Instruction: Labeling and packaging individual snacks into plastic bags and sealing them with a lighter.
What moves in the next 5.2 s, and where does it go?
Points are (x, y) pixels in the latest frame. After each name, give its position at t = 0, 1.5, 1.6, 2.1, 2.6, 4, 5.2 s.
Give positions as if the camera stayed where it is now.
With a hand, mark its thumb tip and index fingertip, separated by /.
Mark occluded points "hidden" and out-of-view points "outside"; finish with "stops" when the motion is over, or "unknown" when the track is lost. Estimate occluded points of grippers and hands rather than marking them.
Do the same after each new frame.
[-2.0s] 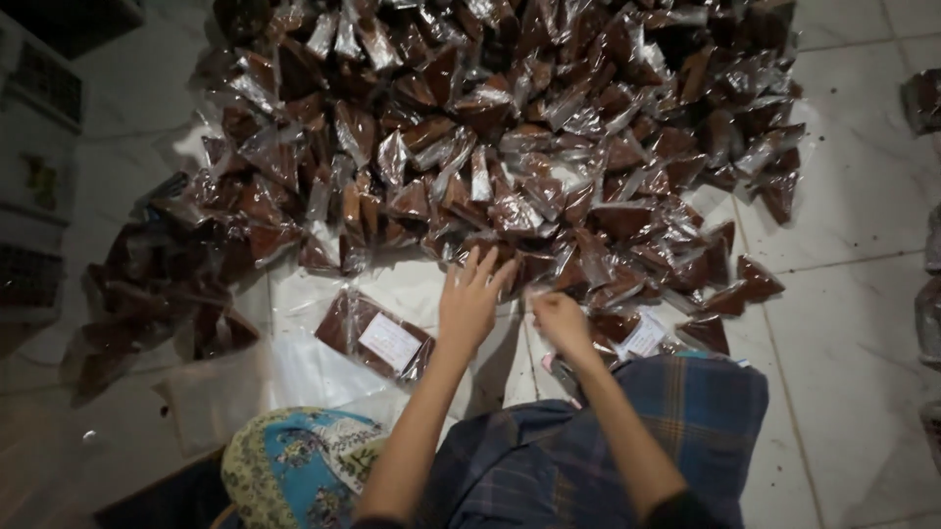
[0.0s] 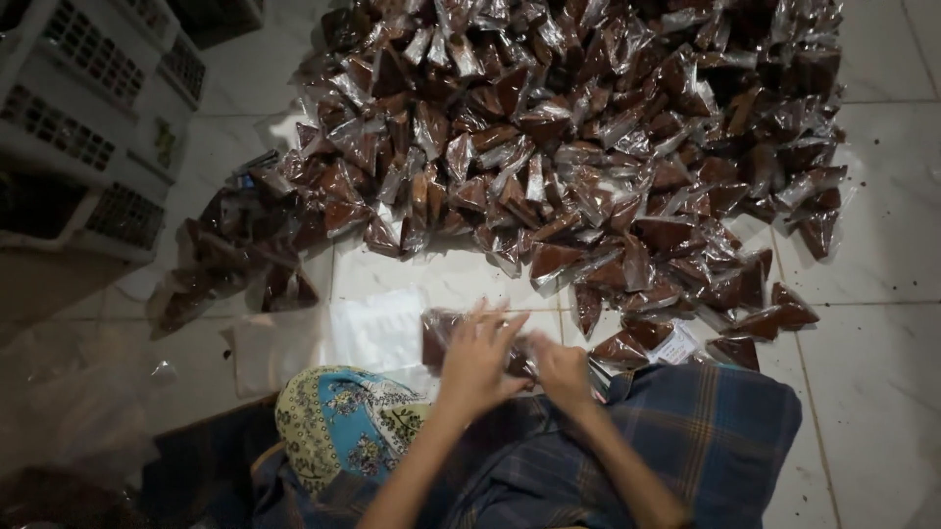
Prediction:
clear plastic bag of snacks with label: (470, 344) (520, 423) (525, 423) (529, 415) (537, 410) hidden hidden
small stapler with pink tip: (597, 378) (597, 378) (597, 378) (597, 378) (565, 357) (604, 358) (604, 358)
left hand: (526, 382)/(530, 321) (529, 431)/(522, 434) (522, 423)/(521, 431) (542, 406)/(528, 386) (541, 384)/(530, 384) unknown
right hand: (536, 348)/(538, 360) (536, 425)/(534, 410) (535, 426)/(524, 386) (545, 393)/(535, 411) (569, 337)/(563, 338) (543, 262)/(562, 245) (589, 354)/(597, 342)

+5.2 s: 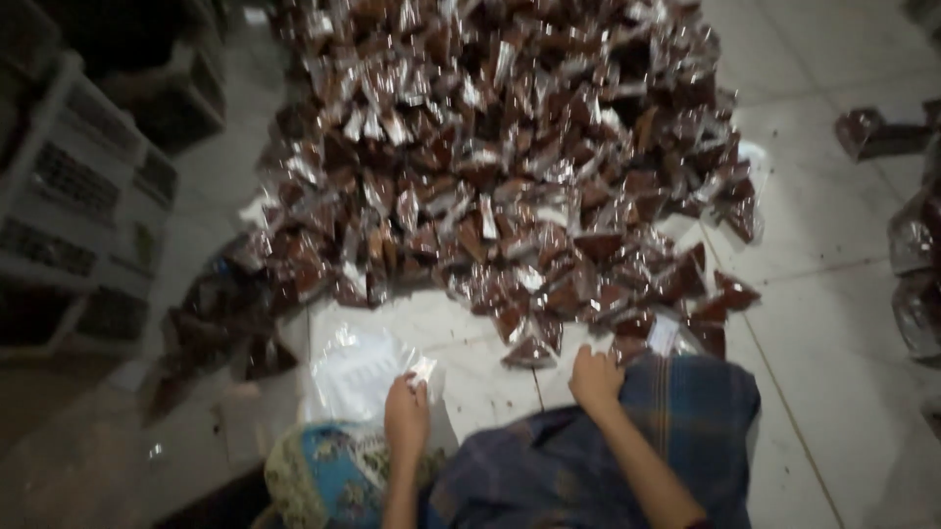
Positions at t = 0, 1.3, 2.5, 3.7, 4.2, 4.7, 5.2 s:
clear plastic bag: (404, 379) (451, 381) (458, 383) (466, 393) (471, 394) (447, 372) (450, 373)
wrapped brown triangular snack: (529, 342) (505, 330) (475, 376) hidden (467, 383) (439, 361) (439, 357)
wrapped brown triangular snack: hidden hidden (552, 334) (520, 365) (498, 400) hidden hidden
left hand: (421, 388)/(416, 379) (469, 397)/(463, 393) (478, 408)/(475, 400) (487, 392)/(466, 354) (504, 419)/(486, 370) (450, 390)/(452, 379) (468, 400)/(470, 361)
right hand: (581, 373)/(587, 360) (512, 353)/(487, 332) (477, 391)/(477, 369) (523, 388)/(520, 361) (512, 419)/(498, 383) (493, 401)/(485, 392) (514, 328)/(536, 323)

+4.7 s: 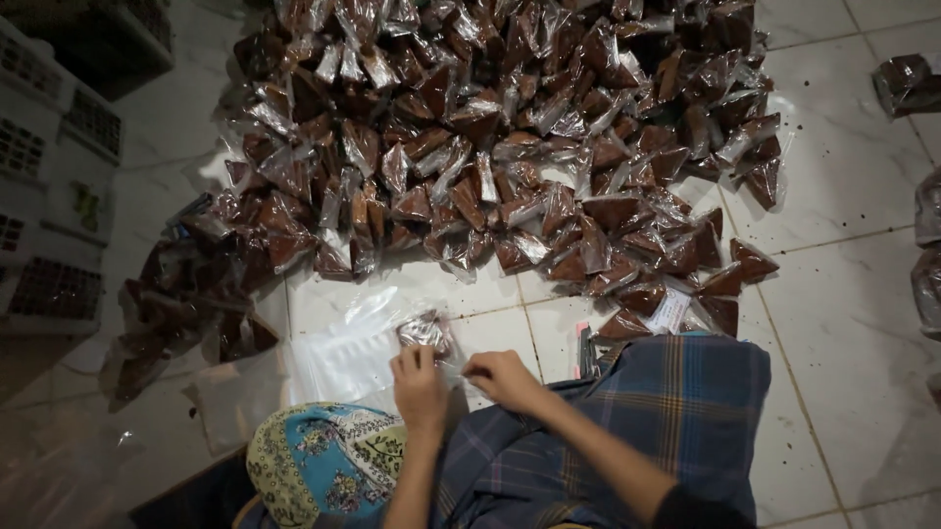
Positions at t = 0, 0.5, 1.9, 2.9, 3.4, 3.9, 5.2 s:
clear plastic bag: (431, 344) (434, 345) (428, 349) (412, 360) (426, 352) (414, 349) (440, 355)
wrapped brown triangular snack: (422, 332) (422, 328) (410, 346) (396, 355) (402, 345) (381, 339) hidden
wrapped brown triangular snack: hidden (503, 316) (455, 348) hidden hidden hidden hidden
wrapped brown triangular snack: hidden hidden hidden (499, 286) (493, 309) (465, 358) hidden
left hand: (433, 363)/(435, 352) (451, 374)/(455, 334) (468, 375)/(465, 368) (468, 274)/(446, 251) (482, 376)/(446, 333) (464, 388)/(457, 344) (474, 360)/(453, 330)
right hand: (478, 376)/(470, 366) (502, 300)/(525, 295) (470, 356)/(466, 332) (494, 295)/(498, 280) (484, 327)/(490, 298) (469, 376)/(460, 335) (678, 311)/(668, 284)

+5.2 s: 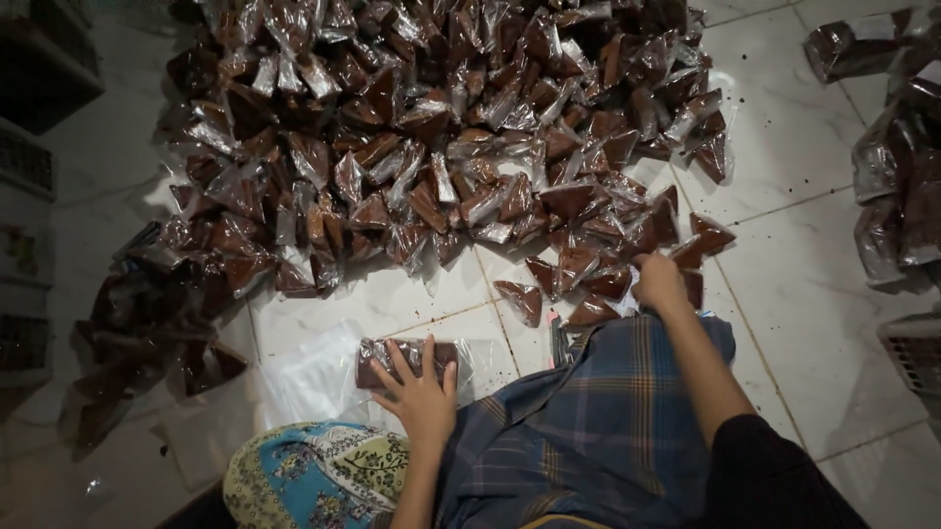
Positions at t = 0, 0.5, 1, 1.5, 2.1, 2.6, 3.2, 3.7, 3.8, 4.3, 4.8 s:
clear plastic bag: (419, 364) (420, 367) (418, 366) (417, 367) (392, 351) (375, 349) (355, 362) (365, 364) (368, 369) (370, 356) (388, 345)
white paper label: hidden hidden hidden hidden (458, 334) (385, 359) (368, 371) (372, 372) (376, 376) (374, 362) (397, 353)
wrapped brown triangular snack: (520, 301) (520, 301) (520, 301) (520, 301) (520, 301) (520, 301) (508, 289) (466, 358) (466, 360) (461, 369) (495, 322)
wrapped brown triangular snack: hidden hidden hidden hidden hidden hidden (427, 334) (454, 384) (460, 386) hidden hidden
left hand: (454, 365)/(430, 337) (453, 369)/(429, 341) (451, 368)/(427, 340) (450, 367)/(425, 339) (391, 349)/(373, 327) (401, 353)/(367, 318) (450, 335)/(427, 316) (437, 386)/(443, 361) (442, 378)/(445, 361) (428, 391)/(425, 370) (443, 370)/(443, 369)
right hand: (648, 289)/(636, 264) (641, 291)/(640, 274) (643, 282)/(642, 284) (653, 273)/(649, 267) (485, 338)/(484, 324) (466, 338)/(474, 330) (495, 297)/(508, 290) (460, 330)/(446, 331) (454, 349)/(439, 331) (471, 376)/(462, 350) (499, 344)/(502, 307)

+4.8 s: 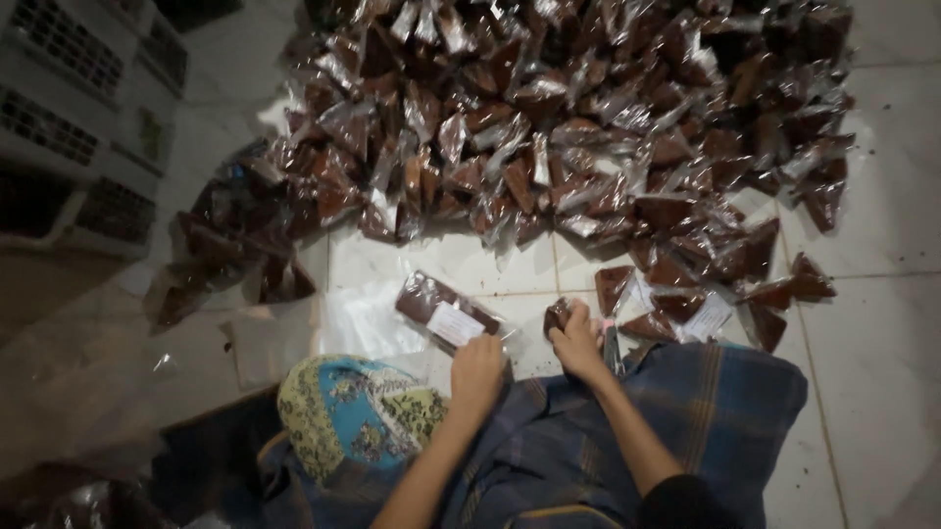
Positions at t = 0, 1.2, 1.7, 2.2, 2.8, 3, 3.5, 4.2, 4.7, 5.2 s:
small stapler with pink tip: (610, 345) (610, 345) (610, 345) (610, 345) (610, 345) (610, 345) (610, 345) (579, 333) (582, 347) (582, 350)
clear plastic bag: (450, 314) (447, 321) (550, 361) (556, 378) (546, 388) (545, 387) (536, 387) (537, 387) (539, 378) (525, 376)
left hand: (496, 351)/(496, 351) (534, 367)/(528, 359) (544, 391)/(535, 347) (539, 378)/(535, 374) (554, 398)/(535, 394) (549, 385)/(544, 378) (537, 373)/(533, 379) (545, 372)/(537, 370) (545, 368)/(536, 362) (547, 377)/(542, 370)
right hand: (552, 342)/(562, 308) (522, 351)/(510, 349) (589, 340)/(593, 310) (586, 374)/(602, 376) (568, 384)/(579, 332) (559, 373)/(575, 344) (543, 388)/(544, 370) (584, 311)/(569, 310) (583, 347)/(566, 345) (561, 351)/(549, 359)

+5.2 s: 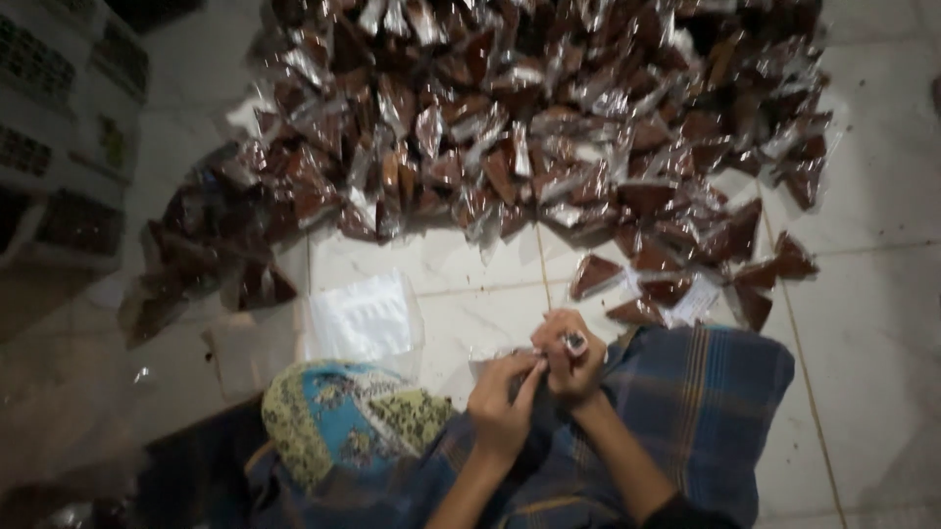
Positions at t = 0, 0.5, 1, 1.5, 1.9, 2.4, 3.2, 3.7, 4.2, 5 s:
small stapler with pink tip: (572, 344) (570, 331) (547, 347) (567, 295) (591, 354) stops
clear plastic bag: (515, 370) (515, 373) (508, 379) (473, 345) hidden hidden hidden hidden hidden hidden
clear plastic bag: hidden hidden hidden hidden hidden (378, 299) (412, 330) (390, 314) (390, 314) (447, 336)
wrapped brown triangular snack: hidden hidden hidden hidden hidden hidden hidden (477, 276) (486, 338) hidden
left hand: (537, 370)/(532, 363) (547, 377)/(536, 355) (522, 371)/(514, 368) (486, 376)/(450, 337) (238, 382)/(235, 356) (412, 308)/(393, 311) (471, 351)/(455, 343) (485, 295)/(484, 282) (487, 353)/(479, 323) (472, 354)/(460, 356)
right hand: (551, 344)/(539, 352) (592, 319)/(559, 338) (555, 348)/(526, 351) (589, 272)/(564, 295) (540, 304)/(555, 288) (610, 165)/(636, 167) (550, 281)/(530, 254) (545, 348)/(556, 336) (578, 313)/(552, 297) (507, 369)/(502, 321)

